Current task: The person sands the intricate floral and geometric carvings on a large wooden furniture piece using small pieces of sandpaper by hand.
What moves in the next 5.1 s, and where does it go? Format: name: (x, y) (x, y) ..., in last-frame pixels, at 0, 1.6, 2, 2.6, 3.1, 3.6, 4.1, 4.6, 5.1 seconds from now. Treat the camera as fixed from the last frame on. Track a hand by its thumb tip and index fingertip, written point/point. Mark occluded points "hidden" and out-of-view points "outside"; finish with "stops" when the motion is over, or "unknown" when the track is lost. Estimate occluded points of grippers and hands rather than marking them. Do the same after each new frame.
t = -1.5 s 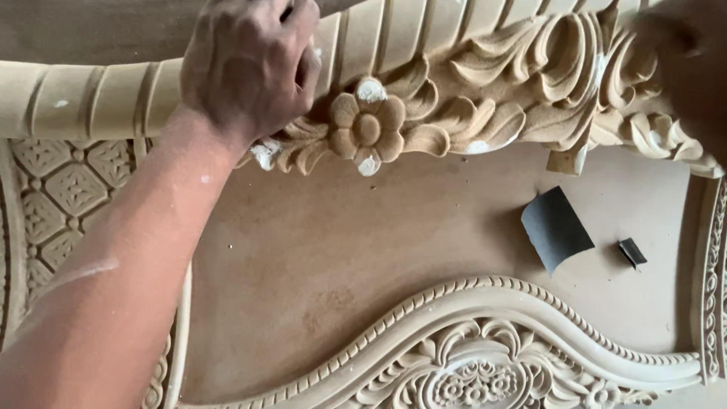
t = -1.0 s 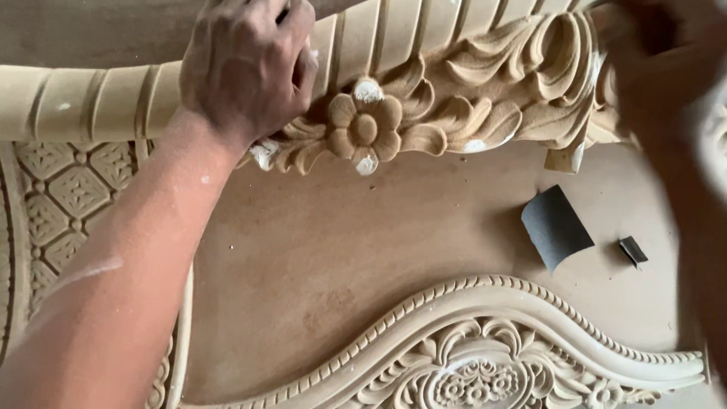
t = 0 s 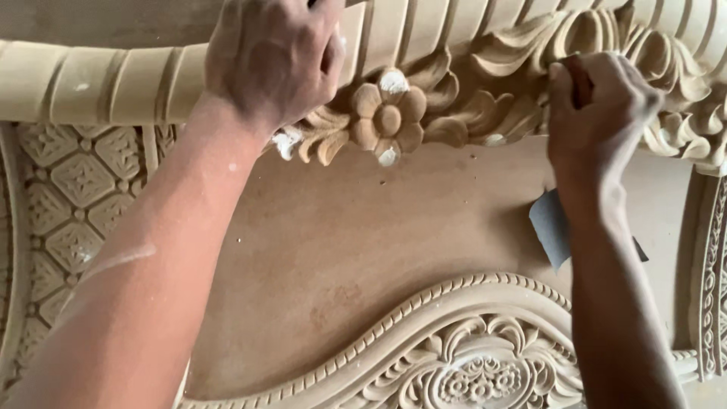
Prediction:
reddish-brown folded sandpaper: (578, 80) (520, 115) (495, 122) (537, 125) (517, 178) (561, 169) (606, 143) (592, 149) (584, 152)
left hand: (314, 18)/(306, 26) (318, 8)/outside unknown
right hand: (575, 66)/(575, 78) (509, 122)/(503, 129) (479, 116)/(474, 128) (504, 120)/(499, 131) (526, 171)/(515, 175) (563, 165)/(551, 166) (604, 136)/(602, 137) (596, 144)/(588, 144) (588, 142)/(579, 147)

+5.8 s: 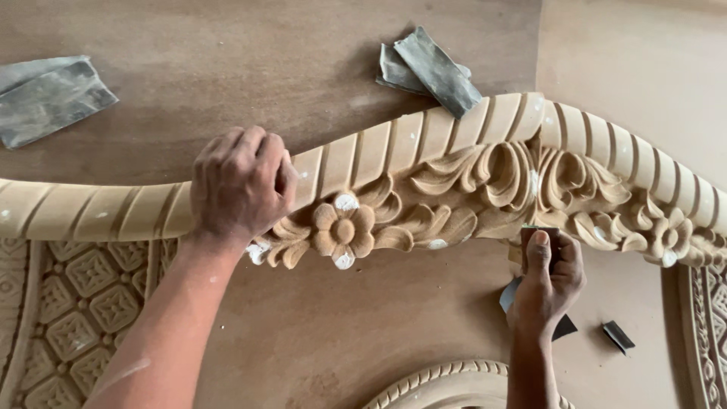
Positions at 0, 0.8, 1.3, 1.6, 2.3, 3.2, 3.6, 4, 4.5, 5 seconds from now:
reddish-brown folded sandpaper: (538, 242) (555, 265) (488, 285) (481, 230) (481, 220) (477, 253) (493, 229) (507, 231) (416, 289) (109, 41)
left hand: (278, 150)/(274, 159) (268, 148)/(266, 161) (274, 149)/(269, 161) (273, 149)/(268, 158) (278, 147)/(271, 156) (273, 146)/(269, 158) (273, 146)/(270, 155) (275, 142)/(268, 151) (274, 134)/(271, 142) (272, 200)/(271, 173)
right hand: (542, 235)/(536, 239) (570, 253)/(550, 256) (502, 285)/(493, 284) (486, 224)/(493, 234) (484, 212)/(490, 220) (467, 237)/(471, 243) (493, 224)/(495, 228) (488, 226)/(484, 234) (426, 289)/(415, 292) (360, 243)/(378, 197)

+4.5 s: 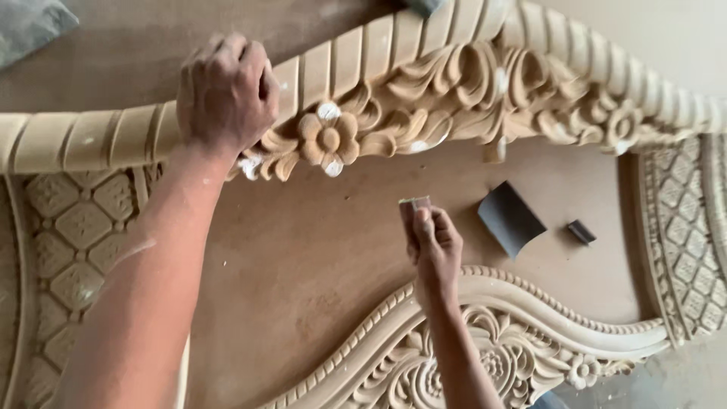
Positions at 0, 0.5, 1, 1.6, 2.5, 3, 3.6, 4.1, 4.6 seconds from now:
reddish-brown folded sandpaper: (413, 214) outside outside hidden hidden hidden hidden hidden hidden
wooden lid with carved floral edge: (630, 45) (630, 45) (630, 45) (630, 45) (630, 45) (630, 45) (642, 79) (688, 94) outside
left hand: (254, 71)/(252, 80) (262, 138)/(258, 110) (308, 342)/(333, 344) outside (537, 383)/(549, 369) (573, 314)/(583, 298) (606, 201)/(589, 181) outside/(711, 171) outside
right hand: (423, 209)/(413, 215) (352, 161)/(366, 118) (337, 337)/(337, 302) outside (552, 393)/(553, 363) (575, 300)/(575, 280) (612, 254)/(611, 239) (623, 133)/(622, 121) (678, 97)/(701, 71)

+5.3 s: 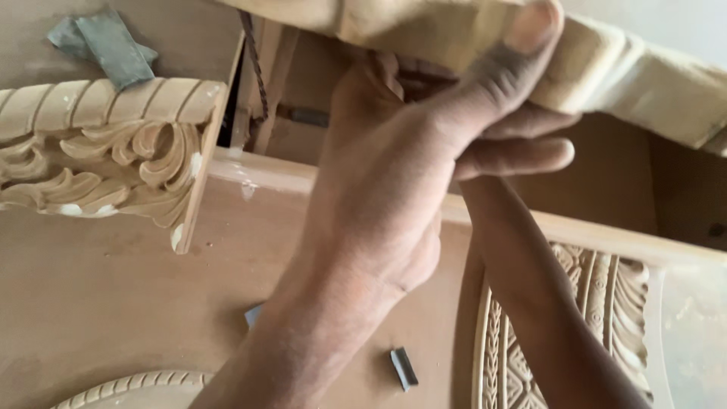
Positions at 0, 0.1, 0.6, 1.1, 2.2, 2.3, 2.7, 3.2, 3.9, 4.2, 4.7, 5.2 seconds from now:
small black folded sandpaper: (403, 368) (403, 368) (403, 368) (403, 368) (403, 368) (403, 368) (403, 368) (403, 368) (403, 368) (403, 368) (453, 370) outside
wooden lid with carved floral edge: (545, 40) (546, 41) (577, 64) (505, 121) (513, 149) (509, 136) (498, 137) stops
left hand: (544, 26)/(538, 44) (538, 35)/(530, 42) (547, 89)/(513, 64) (414, 237)/(408, 218) (120, 165)/(87, 149) (112, 150)/(81, 134) (134, 116)/(111, 100) (137, 92)/(117, 73) (197, 148)/(179, 126) (290, 281)/(278, 252) outside/(414, 390) outside
right hand: (423, 108)/(415, 77) (426, 114)/(419, 81) (473, 209)/(466, 177) (394, 369)/(387, 346) (361, 296)/(355, 253) (353, 266)/(350, 209) (316, 229)/(306, 141) (319, 208)/(310, 129) (314, 198)/(287, 128) (322, 288)/(333, 243) (441, 374)/(443, 357) outside/(515, 405)

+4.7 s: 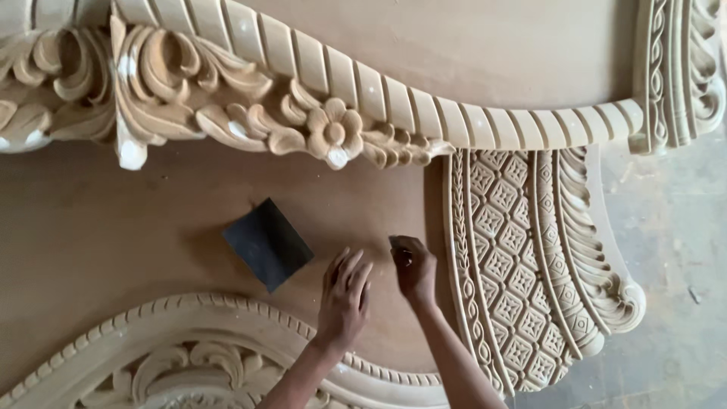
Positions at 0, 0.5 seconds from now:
small black folded sandpaper: (401, 247) (446, 268)
left hand: (364, 282)/(365, 260) (436, 261)/(430, 250)
right hand: (394, 253)/(395, 241) (451, 267)/(440, 251)

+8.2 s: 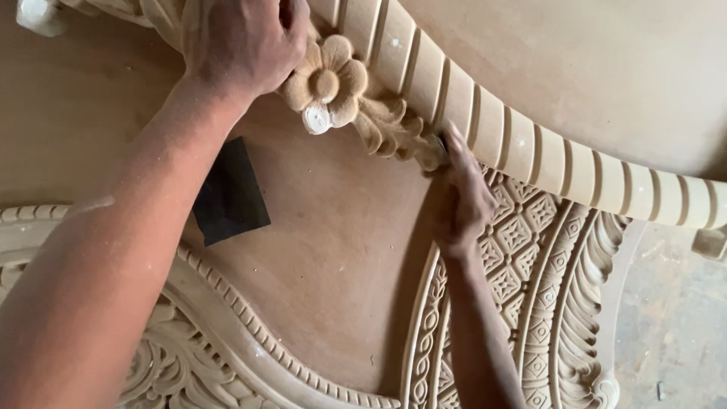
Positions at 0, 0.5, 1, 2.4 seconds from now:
small black folded sandpaper: (443, 148) (466, 158) (477, 164) (467, 164)
right hand: (467, 166)/(461, 136) (496, 188)/(486, 160) (476, 176)/(481, 173) (461, 148)/(467, 140)

